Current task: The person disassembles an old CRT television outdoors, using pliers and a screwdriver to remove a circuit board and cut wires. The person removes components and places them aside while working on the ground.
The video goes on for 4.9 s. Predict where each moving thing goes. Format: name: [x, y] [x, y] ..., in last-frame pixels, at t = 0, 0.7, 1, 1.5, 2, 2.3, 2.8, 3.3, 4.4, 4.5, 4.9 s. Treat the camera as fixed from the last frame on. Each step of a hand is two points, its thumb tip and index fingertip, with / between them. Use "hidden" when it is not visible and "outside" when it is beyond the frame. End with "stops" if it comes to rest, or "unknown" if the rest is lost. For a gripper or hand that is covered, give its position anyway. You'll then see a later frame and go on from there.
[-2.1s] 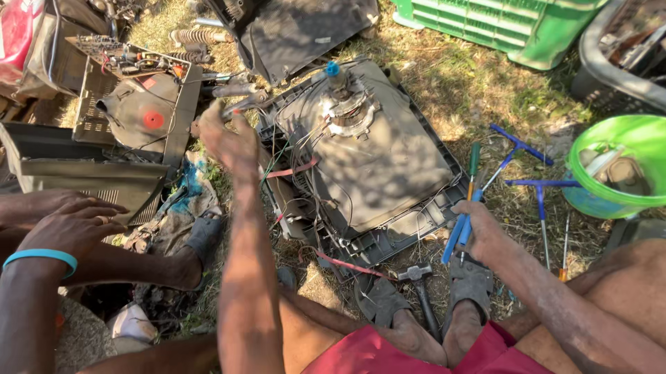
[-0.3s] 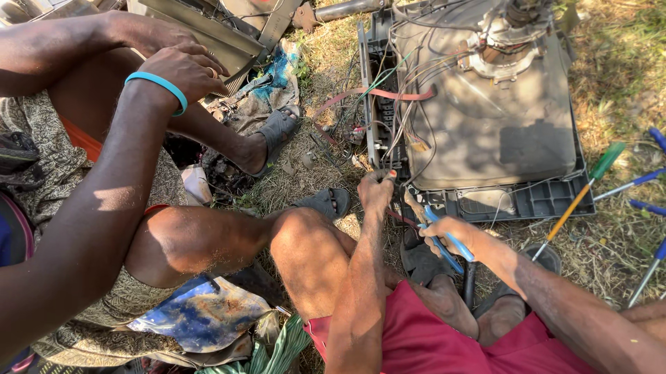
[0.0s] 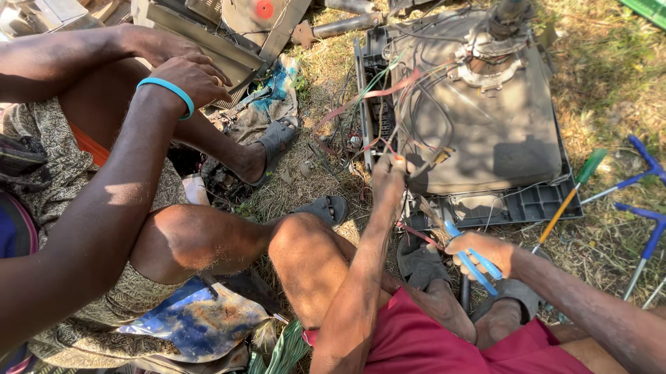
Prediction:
blue-handled pliers: [454, 237] [492, 242] [474, 230] [472, 226] [478, 234] [478, 234] [479, 228] [500, 192] [547, 155] [550, 153] [549, 122]
tangled bundle of wires: [395, 109] [351, 61] [352, 76] [352, 76] [328, 84] [351, 76] stops
left hand: [291, 121]/[305, 108] [205, 100]/[228, 93] [203, 100]/[227, 91] [207, 98]/[227, 93] [205, 94]/[223, 82] [197, 100]/[218, 92] [201, 97]/[223, 92] [206, 91]/[226, 90] [204, 95]/[226, 91] [204, 97]/[227, 92] [211, 101]/[229, 94]
right hand: [445, 248]/[450, 254] [484, 248]/[484, 258] [461, 239]/[470, 248] [457, 236]/[462, 246] [468, 242]/[464, 249] [466, 245]/[470, 254] [468, 236]/[469, 246] [486, 203]/[477, 207] [531, 153]/[526, 157] [532, 154]/[529, 158] [533, 139]/[534, 144]

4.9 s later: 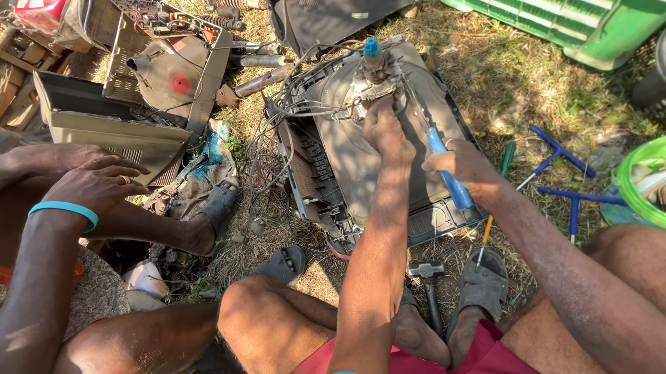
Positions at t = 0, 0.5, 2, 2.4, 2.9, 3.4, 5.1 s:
blue-handled pliers: [437, 149] [436, 144] [448, 177] [441, 171] [418, 177] [434, 166] [431, 186]
left hand: [123, 201]/[143, 187] [125, 197]/[145, 185] [125, 201]/[142, 191] [122, 199]/[144, 188] [117, 196]/[139, 186] [130, 191]/[149, 182] [374, 64]/[362, 25]
right hand: [428, 167]/[433, 168] [432, 159]/[445, 158] [434, 192]/[435, 180] [431, 193]/[432, 177] [410, 199]/[417, 190] [420, 181]/[423, 171] [418, 199]/[416, 200]

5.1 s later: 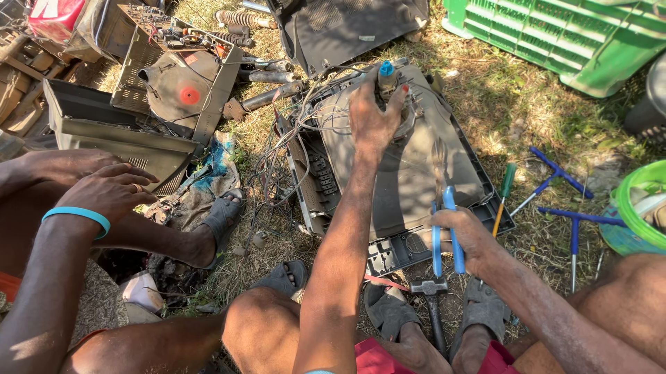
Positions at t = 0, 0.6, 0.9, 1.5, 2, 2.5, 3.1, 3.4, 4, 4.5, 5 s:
blue-handled pliers: [443, 206] [445, 218] [441, 240] [442, 273] [444, 270] [450, 277] [449, 257] stops
long screwdriver with green handle and orange shaft: [499, 213] [499, 213] [499, 213] [499, 213] [499, 213] [499, 213] [499, 213] [494, 225] [516, 161] [473, 74] [477, 73]
left hand: [395, 88]/[386, 52] [375, 103]/[368, 88] [373, 108]/[370, 97] [403, 256]/[412, 247] [420, 283]/[430, 263] [424, 285]/[427, 276] [435, 262]/[441, 250] [409, 197]/[408, 187] [393, 96]/[363, 56] [408, 80]/[379, 56] [405, 81]/[378, 56]
right hand: [432, 219]/[429, 220] [434, 232]/[433, 231] [434, 264]/[437, 251] [451, 289]/[444, 271] [458, 291]/[452, 276] [417, 275]/[416, 256] outside [484, 170]/[483, 162] [554, 88]/[547, 98] [601, 23]/[558, 28] [598, 28]/[558, 31]

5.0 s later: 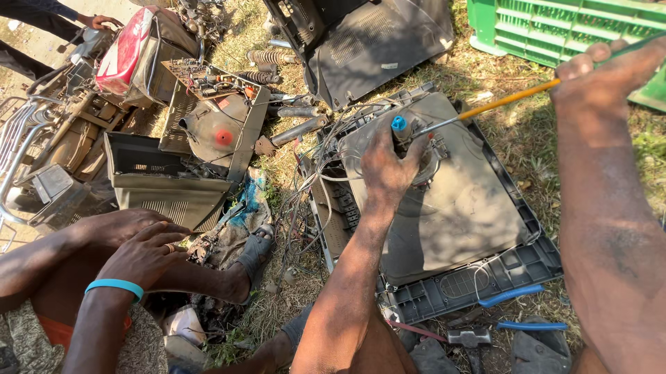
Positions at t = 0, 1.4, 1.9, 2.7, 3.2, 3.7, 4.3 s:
long screwdriver with green handle and orange shaft: [520, 95] [532, 84] [530, 80] [512, 92] [506, 95] [505, 101] [501, 109]
left hand: [428, 138]/[395, 113] [425, 137]/[396, 112] [421, 140]/[397, 116] [395, 146]/[387, 135] [387, 149]/[380, 127] [386, 152]/[381, 132] [392, 153]/[378, 125]
right hand: outside/[621, 55] [659, 11]/[633, 18] [636, 25]/[619, 33] [651, 10]/[665, 17] [662, 20]/[660, 21] outside outside/[663, 39]

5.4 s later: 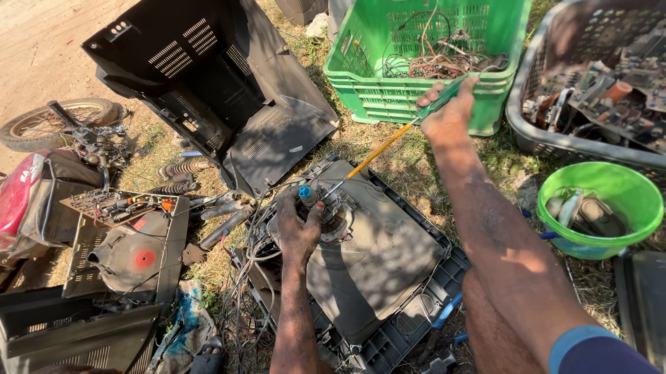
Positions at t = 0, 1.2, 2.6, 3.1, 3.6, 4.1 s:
long screwdriver with green handle and orange shaft: [385, 144] [378, 144] [374, 171] [437, 145] [415, 188] [411, 195]
right hand: [479, 83]/[450, 85] [410, 104]/[400, 115] [380, 169]/[382, 172] [454, 164]/[462, 155] [440, 210]/[433, 193] [435, 216]/[431, 199]

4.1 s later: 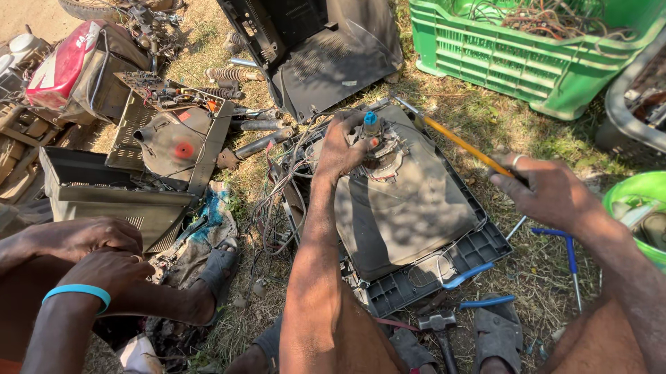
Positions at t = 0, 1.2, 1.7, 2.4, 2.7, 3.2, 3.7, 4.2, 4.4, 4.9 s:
long screwdriver with green handle and orange shaft: [473, 152] [486, 156] [482, 103] [479, 101] [465, 99] [469, 96] [468, 94] [471, 97] [470, 100] [469, 94]
left hand: [375, 142]/[366, 114] [394, 149]/[386, 115] [399, 132]/[400, 122] [396, 138]/[395, 120] [394, 136]/[389, 121] [392, 136]/[390, 119] [393, 137]/[389, 122] [394, 133]/[390, 122] stops
right hand: [493, 179]/[494, 162] [524, 173]/[519, 158] [521, 103]/[541, 80] [573, 53]/[563, 52] [563, 46]/[558, 41] [574, 40]/[560, 38] [586, 34]/[556, 39] [598, 47]/[567, 44] [586, 54]/[559, 53] [578, 29]/[567, 28]

